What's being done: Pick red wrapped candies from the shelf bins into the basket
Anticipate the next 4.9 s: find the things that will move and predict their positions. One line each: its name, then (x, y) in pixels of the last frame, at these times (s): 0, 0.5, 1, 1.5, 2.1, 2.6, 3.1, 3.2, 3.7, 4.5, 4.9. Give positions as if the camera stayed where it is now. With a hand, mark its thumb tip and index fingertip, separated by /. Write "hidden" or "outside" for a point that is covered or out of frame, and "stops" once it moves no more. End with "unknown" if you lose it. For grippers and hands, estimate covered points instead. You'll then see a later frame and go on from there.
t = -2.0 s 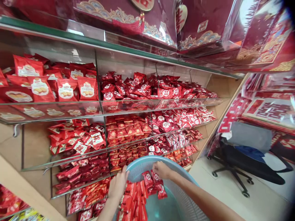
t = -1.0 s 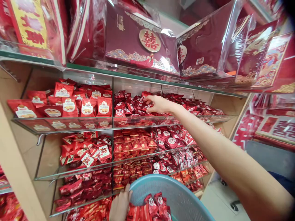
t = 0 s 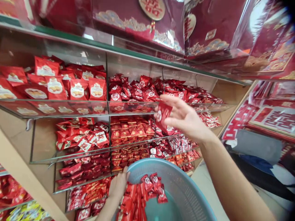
blue plastic basket: (164, 193) (160, 208) (162, 207) (160, 188) (161, 182) (162, 184) (160, 204) (161, 206) (160, 208) (161, 210) (164, 200)
red candy packet with white emblem: (162, 115) (154, 179) (155, 212) (154, 207) (154, 207) (154, 207) (154, 207) (154, 207) (154, 207) hidden hidden
red candy packet with white emblem: hidden hidden hidden (150, 95) (150, 94) (152, 83) (157, 181) (158, 190) (158, 196) (156, 206) (158, 203)
right hand: (163, 121)/(161, 98) (153, 184)/(154, 172) (154, 210)/(152, 191) (149, 166)/(153, 169) (151, 98)/(145, 90) (154, 92)/(151, 81) (156, 185)/(155, 177) (157, 194)/(156, 183) unknown

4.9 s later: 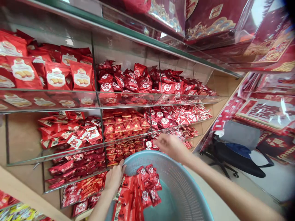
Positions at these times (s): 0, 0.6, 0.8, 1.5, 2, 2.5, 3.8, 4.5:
blue plastic basket: (159, 190) (160, 177) (160, 176) (156, 190) (156, 195) (156, 196) (160, 177) (160, 174)
red candy packet with white emblem: hidden (157, 87) (156, 86) (148, 167) (151, 185) (151, 187) hidden hidden
right hand: (155, 142)/(160, 148) (155, 92)/(155, 89) (159, 83)/(160, 86) (152, 164)/(154, 167) (155, 187)/(156, 184) (154, 186)/(155, 184) (136, 83)/(139, 82) (131, 87)/(134, 83)

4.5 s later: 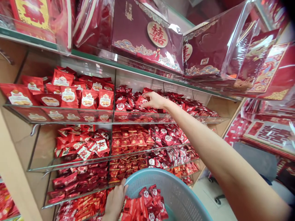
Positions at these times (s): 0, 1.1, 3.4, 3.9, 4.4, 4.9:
blue plastic basket: (165, 198) outside hidden (165, 199) (164, 213) (162, 199)
red candy packet with white emblem: (142, 102) (153, 188) hidden hidden hidden hidden
red candy packet with white emblem: hidden hidden (157, 105) (162, 96) (152, 180) (156, 179)
right hand: (141, 107)/(143, 103) (152, 189)/(152, 189) (158, 105)/(158, 104) (170, 101)/(167, 105) (159, 177)/(160, 182) (162, 173)/(163, 177)

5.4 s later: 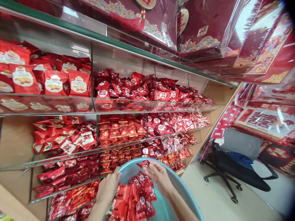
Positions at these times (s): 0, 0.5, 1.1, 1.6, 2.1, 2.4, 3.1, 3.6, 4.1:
blue plastic basket: (154, 193) (154, 197) (153, 182) (151, 176) (150, 171) stops
red candy packet with white emblem: (143, 165) (140, 173) (135, 178) hidden hidden hidden hidden hidden hidden
right hand: (151, 166)/(148, 163) (143, 175)/(142, 174) (141, 183)/(132, 178) (146, 88)/(141, 82) (122, 83)/(122, 84) (113, 83)/(115, 84) (111, 90)/(113, 85) (116, 70)/(120, 66) (123, 82)/(125, 77)

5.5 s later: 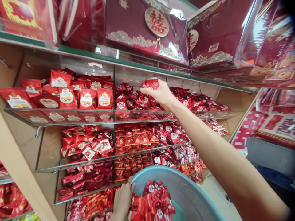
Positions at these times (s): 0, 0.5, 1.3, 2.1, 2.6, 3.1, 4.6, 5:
blue plastic basket: (171, 197) (171, 214) (172, 220) outside (172, 198) (163, 185) (171, 204) (171, 214)
red candy packet with white emblem: (150, 85) (164, 183) (167, 199) (167, 208) hidden hidden hidden hidden
red candy packet with white emblem: hidden hidden hidden hidden hidden hidden (155, 166) (154, 179)
right hand: (141, 88)/(143, 84) (160, 189)/(160, 187) (166, 207)/(168, 198) (168, 214)/(171, 208) (164, 214)/(172, 217) unknown

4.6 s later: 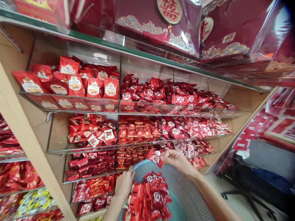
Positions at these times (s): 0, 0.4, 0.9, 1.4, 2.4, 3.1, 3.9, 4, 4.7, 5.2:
blue plastic basket: (168, 193) (167, 202) (168, 205) (168, 202) (166, 205) (168, 205) hidden hidden (167, 178) (169, 180)
red candy packet with white emblem: (156, 157) (153, 169) (150, 175) (149, 173) (146, 170) (150, 176) hidden hidden hidden hidden
left hand: (134, 172)/(132, 167) (134, 172)/(133, 167) (134, 172)/(133, 167) (135, 173)/(137, 172) stops
right hand: (163, 157)/(166, 162) (158, 167)/(162, 170) (155, 171)/(159, 174) unknown

